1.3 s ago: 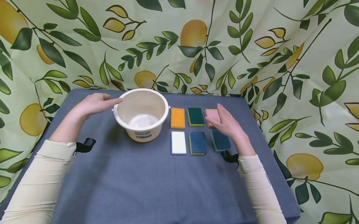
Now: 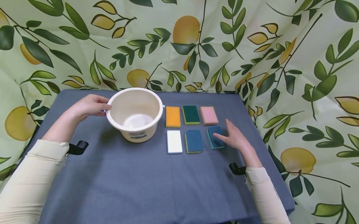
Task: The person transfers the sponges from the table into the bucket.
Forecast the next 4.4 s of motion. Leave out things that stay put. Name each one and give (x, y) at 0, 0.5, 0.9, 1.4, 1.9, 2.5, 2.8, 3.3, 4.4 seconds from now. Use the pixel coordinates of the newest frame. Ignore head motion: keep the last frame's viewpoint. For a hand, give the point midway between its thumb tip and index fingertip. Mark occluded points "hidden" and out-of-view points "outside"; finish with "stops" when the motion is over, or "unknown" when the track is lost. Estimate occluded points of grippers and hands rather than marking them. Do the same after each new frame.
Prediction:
blue sponge with teal base: (216, 138) (216, 138) (216, 137) (215, 137) (215, 137) (215, 136) (216, 137) (217, 131) (197, 109)
right hand: (223, 127) (223, 135) (221, 138) (219, 138) (220, 138) (220, 138) (221, 137) (222, 132) (203, 109)

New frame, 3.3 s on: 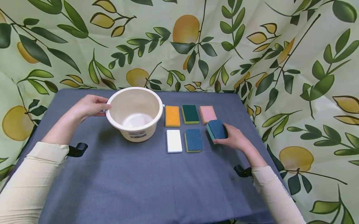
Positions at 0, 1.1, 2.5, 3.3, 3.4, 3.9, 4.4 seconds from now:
blue sponge with teal base: (217, 131) (198, 108) (158, 98) (142, 101) (141, 101) (136, 107) (135, 110)
right hand: (221, 132) (203, 108) (162, 99) (146, 101) (144, 102) (138, 109) (139, 115)

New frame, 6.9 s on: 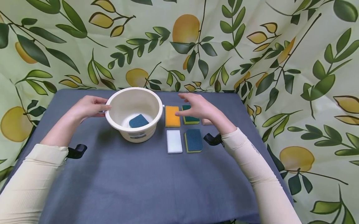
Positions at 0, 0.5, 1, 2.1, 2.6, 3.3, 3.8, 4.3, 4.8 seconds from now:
blue sponge with yellow base: (194, 141) (194, 141) (194, 141) (194, 141) (193, 140) (193, 140) (193, 140) (196, 134) (198, 127)
right hand: (178, 104) (195, 115) (200, 126) (197, 138) (196, 139) (195, 139) (196, 139) (200, 133) (202, 126)

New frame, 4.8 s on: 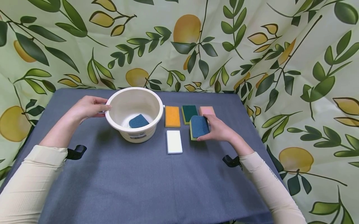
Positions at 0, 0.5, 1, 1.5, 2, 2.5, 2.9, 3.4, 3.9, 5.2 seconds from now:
blue sponge with yellow base: (199, 128) (200, 119) (191, 110) (184, 104) (168, 101) (159, 100) (151, 101) (142, 105) (138, 109) (141, 119)
right hand: (202, 127) (202, 119) (195, 109) (186, 102) (171, 99) (160, 99) (153, 99) (143, 103) (138, 107) (138, 108)

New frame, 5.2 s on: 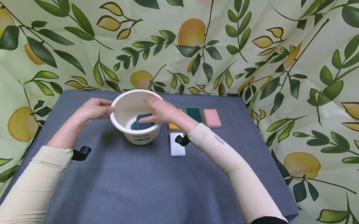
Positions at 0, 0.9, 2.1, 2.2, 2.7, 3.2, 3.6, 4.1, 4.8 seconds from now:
right hand: (142, 110) (183, 118) (179, 142) (179, 142) (178, 144) (178, 144) (178, 144) (178, 144) (181, 140)

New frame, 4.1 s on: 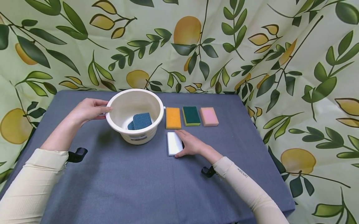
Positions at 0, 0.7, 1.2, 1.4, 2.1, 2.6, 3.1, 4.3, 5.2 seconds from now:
white sponge: (175, 143) (177, 138) (183, 130) (184, 126) (184, 113) (173, 107) (158, 105) (142, 109) (140, 117)
right hand: (176, 144) (179, 139) (184, 130) (186, 126) (186, 113) (175, 107) (159, 104) (142, 109) (140, 111)

